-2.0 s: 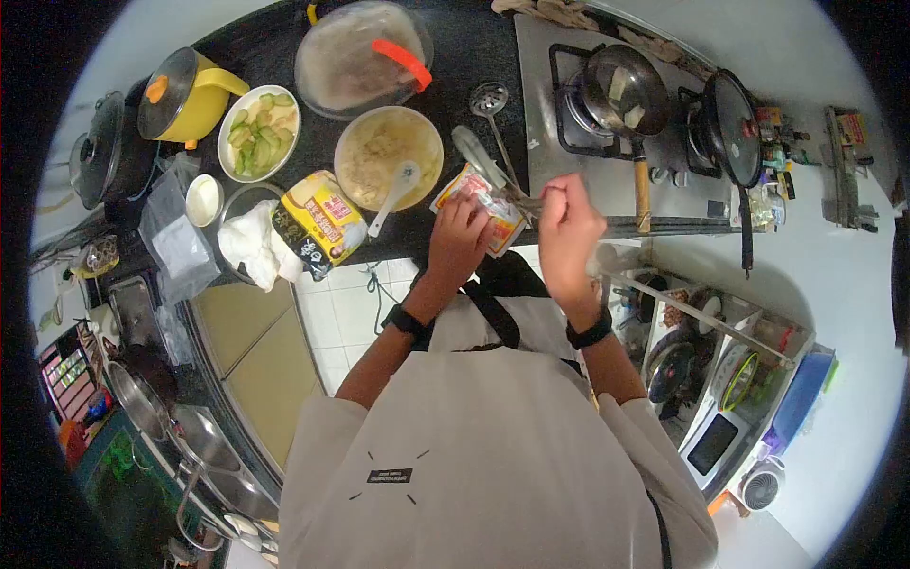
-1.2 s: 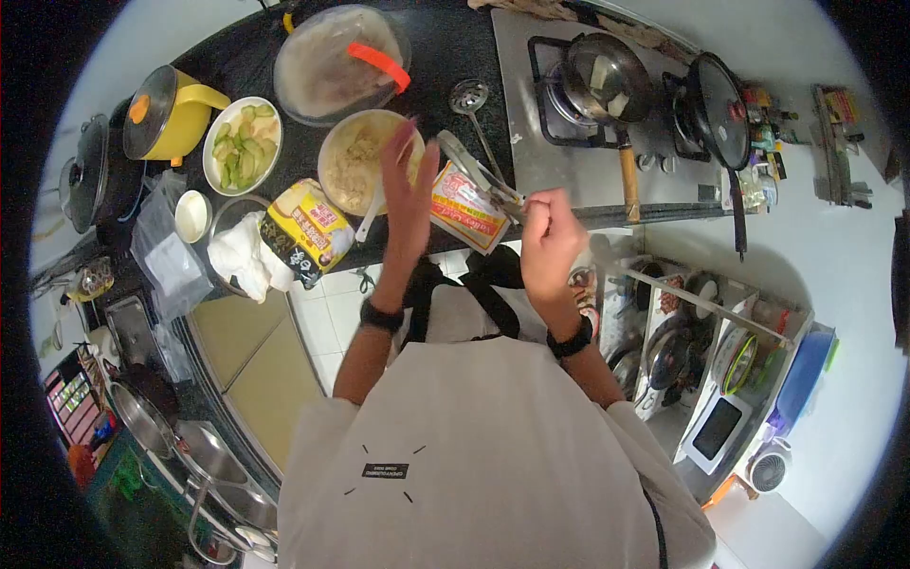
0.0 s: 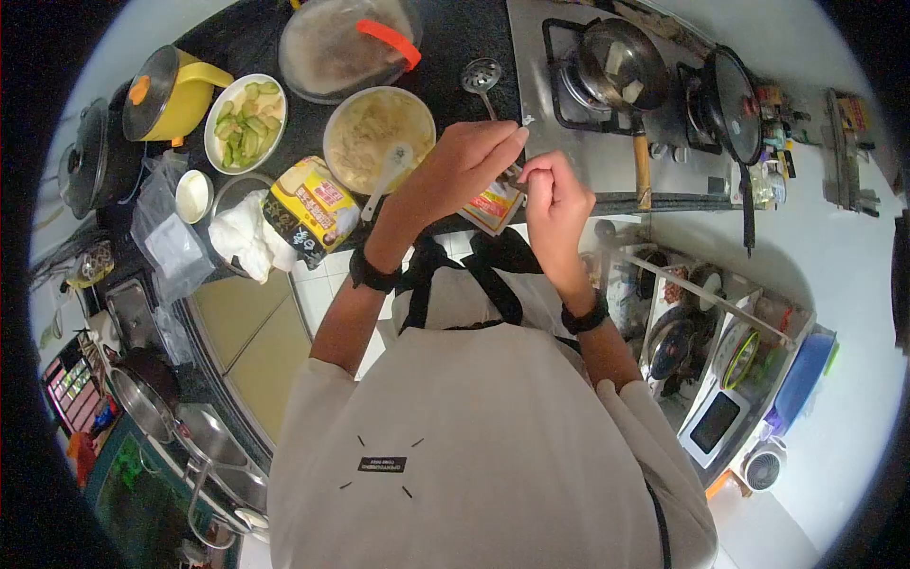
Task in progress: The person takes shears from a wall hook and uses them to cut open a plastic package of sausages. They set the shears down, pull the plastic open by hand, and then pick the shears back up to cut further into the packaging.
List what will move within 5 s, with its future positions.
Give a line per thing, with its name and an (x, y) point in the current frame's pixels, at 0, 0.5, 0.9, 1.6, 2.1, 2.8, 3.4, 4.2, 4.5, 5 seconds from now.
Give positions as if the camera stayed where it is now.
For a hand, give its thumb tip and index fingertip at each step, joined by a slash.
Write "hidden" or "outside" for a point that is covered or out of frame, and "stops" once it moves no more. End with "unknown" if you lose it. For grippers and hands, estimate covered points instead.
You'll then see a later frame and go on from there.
gray-handled metal kitchen shears: (513, 174) (538, 183) (526, 189) (512, 196) (497, 172) (518, 172) (505, 177) (473, 181) (480, 175) (558, 143)
red and yellow plastic sausage package: (492, 203) (492, 203) (492, 203) (492, 203) (492, 203) (482, 196) (481, 196) (465, 198) (464, 200) (471, 184)
left hand: (519, 150)/(517, 139) (532, 179)/(546, 151) (520, 163)/(532, 137) (478, 143)/(472, 149) (417, 132)/(422, 132) (456, 194)/(460, 175) (449, 197)/(457, 175) (461, 199)/(428, 184) (457, 199)/(409, 190) (459, 199)/(414, 181)
right hand: (537, 168)/(530, 174) (557, 170)/(561, 165) (543, 152)/(559, 138) (575, 206)/(575, 202) (561, 161)/(582, 151) (582, 168)/(619, 175) (556, 180)/(585, 185) (505, 179)/(522, 174) (518, 158)/(537, 153) (619, 156)/(633, 168)

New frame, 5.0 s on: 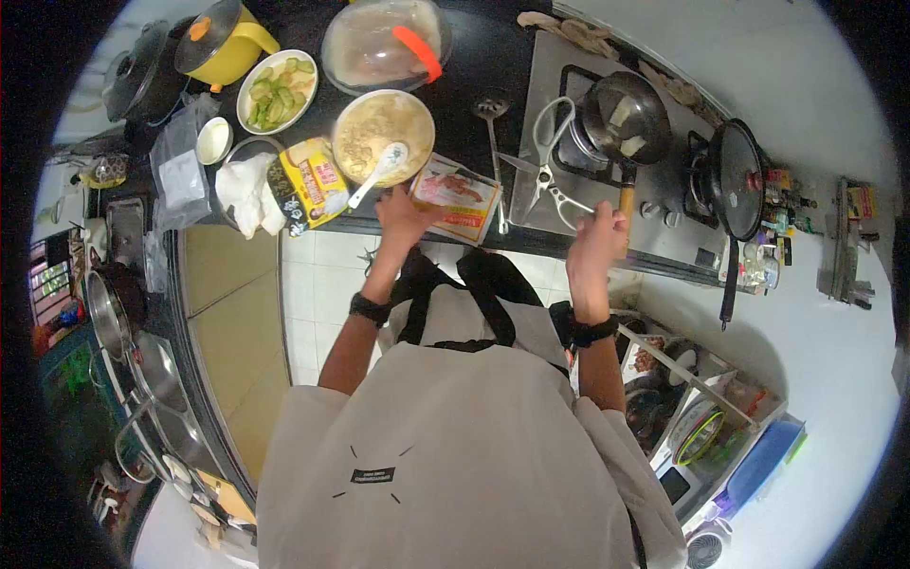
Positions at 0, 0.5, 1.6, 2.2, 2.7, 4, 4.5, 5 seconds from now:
gray-handled metal kitchen shears: (545, 176) (514, 172) (449, 140) stops
red and yellow plastic sausage package: (455, 198) (474, 203) (416, 260) (405, 264) (403, 278) (404, 264) (412, 248) (422, 240)
left hand: (444, 212)/(408, 186) (457, 211)/(433, 197) (396, 246)/(404, 213) (398, 245)/(400, 217) (397, 260)/(401, 229) (403, 226)/(409, 215) (405, 205)/(410, 196) (421, 199)/(417, 189)
right hand: (601, 201)/(614, 216) (569, 182)/(584, 193) (449, 237)/(447, 230) (435, 261)/(432, 227) (440, 276)/(438, 233) (444, 252)/(461, 192) (469, 221)/(479, 175) (476, 207)/(479, 185)

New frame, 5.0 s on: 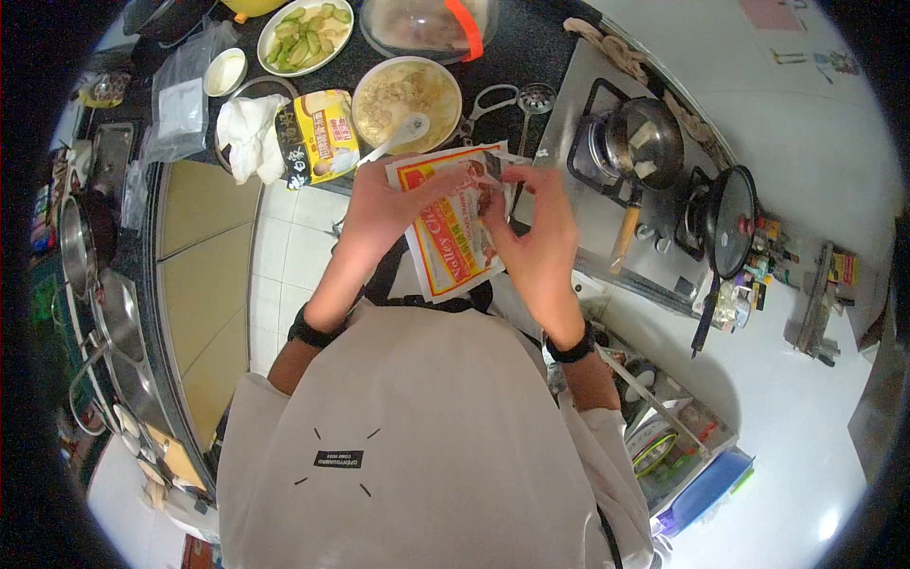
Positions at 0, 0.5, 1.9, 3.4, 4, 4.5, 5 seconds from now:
red and yellow plastic sausage package: (454, 219) (447, 205) (475, 173) (399, 202) (361, 231) (344, 234) (346, 222)
slotted metal ladle: (526, 124) (526, 124) (526, 124) (526, 124) (526, 124) (557, 122) (564, 135)
left hand: (457, 177)/(450, 165) (429, 163)/(435, 140) (445, 193)/(440, 137) (370, 175)/(392, 162) (312, 220)/(342, 199) (298, 228)/(322, 208) (300, 216)/(327, 196)
right hand: (508, 197)/(517, 176) (511, 205)/(515, 196) (527, 245)/(547, 181) (514, 205)/(505, 212) (479, 164)/(495, 105) (498, 162)/(509, 118) (502, 152)/(512, 120)

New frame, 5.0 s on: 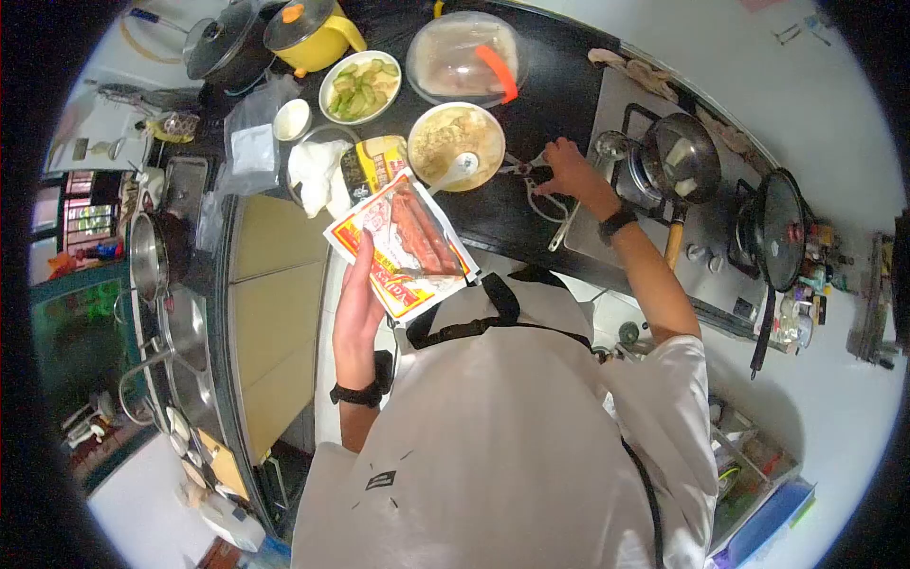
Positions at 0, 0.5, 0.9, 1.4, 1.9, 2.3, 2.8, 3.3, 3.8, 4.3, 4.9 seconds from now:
gray-handled metal kitchen shears: (522, 169) (521, 178) (531, 196) (539, 197) (558, 219) (591, 288) (628, 252) (615, 269) (631, 279) (628, 284) (603, 270)
red and yellow plastic sausage package: (402, 245) (401, 242) (402, 239) (404, 239) (406, 234) (430, 218) (449, 187) (462, 179) (460, 171) (474, 193) (466, 194)
slotted metal ladle: (603, 162) (600, 163) (599, 161) (587, 155) (551, 138) stops
left hand: (361, 237)/(386, 224) (364, 230)/(389, 219) (366, 223)/(391, 212) (367, 221)/(391, 211) (380, 218)/(396, 201) (399, 197)/(414, 178) (410, 188)/(423, 165) (417, 183)/(424, 156) (408, 181)/(412, 146) (430, 199)/(426, 166) (441, 198)/(431, 174)
right hand: (548, 185)/(553, 153) (555, 186)/(550, 160) (568, 204)/(581, 182) (559, 201)/(573, 187) (557, 233)/(577, 236) (582, 297)/(599, 295) (562, 292)/(556, 300) (557, 303)/(565, 294) (580, 321)/(590, 317) (565, 330)/(575, 316) (547, 319)/(542, 298)

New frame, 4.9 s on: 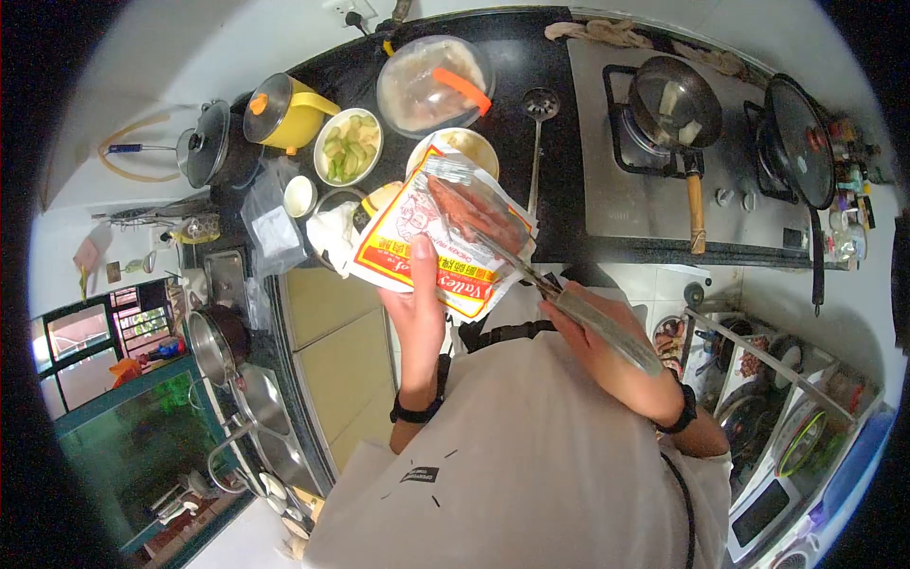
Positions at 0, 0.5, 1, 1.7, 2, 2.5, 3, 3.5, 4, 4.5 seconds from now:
gray-handled metal kitchen shears: (543, 284) (536, 275) (526, 287) (565, 289) (570, 239) (561, 223) (556, 227) (545, 245) (546, 256) (553, 281)
red and yellow plastic sausage package: (445, 229) (446, 224) (432, 234) (407, 195) (453, 173) (480, 151) (478, 172) (471, 191) (468, 200) (452, 215)
left hand: (419, 243)/(410, 220) (438, 240)/(422, 220) (409, 240)/(406, 229) (367, 209)/(367, 188) (422, 184)/(415, 164) (455, 155)/(451, 140) (455, 165)/(454, 154) (461, 195)/(455, 182) (446, 208)/(440, 193) (434, 240)/(421, 203)
right hand: (563, 323)/(552, 304) (557, 323)/(545, 296) (548, 324)/(561, 319) (563, 325)/(563, 305) (557, 281)/(558, 259) (561, 252)/(553, 226) (565, 266)/(551, 240) (549, 284)/(534, 260) (536, 286)/(542, 309) (539, 321)/(555, 369)

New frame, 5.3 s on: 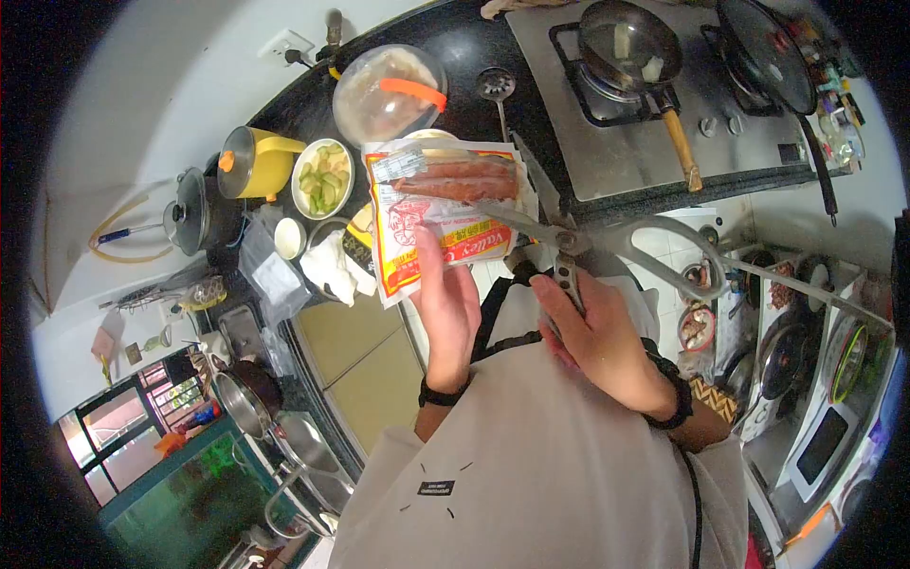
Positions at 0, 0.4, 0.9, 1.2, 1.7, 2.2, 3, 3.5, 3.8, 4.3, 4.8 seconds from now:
gray-handled metal kitchen shears: (566, 242) (547, 263) (544, 263) (551, 250) (542, 219) (559, 180) (560, 173) (553, 174) (557, 183) (548, 179) (547, 181)
red and yellow plastic sausage package: (444, 211) (442, 211) (444, 217) (453, 212) (466, 233) (495, 218) (528, 192) (525, 189) stops
left hand: (414, 237)/(413, 201) (416, 214)/(403, 192) (432, 212)/(419, 198) (446, 215)/(426, 199) (461, 230)/(445, 215) (478, 191)/(483, 183) (508, 178)/(490, 181) (521, 185)/(496, 161) (521, 184)/(496, 160) (522, 185)/(500, 162) (525, 186)/(503, 164)
right hand: (536, 291)/(549, 311) (551, 309)/(534, 281) (540, 293)/(540, 283) (541, 297)/(547, 276) (531, 261)/(546, 241) (547, 216)/(550, 189) (546, 167)/(555, 189) (538, 169)/(545, 199) (537, 175)/(545, 198) (534, 167)/(537, 196) (534, 166)/(536, 196)

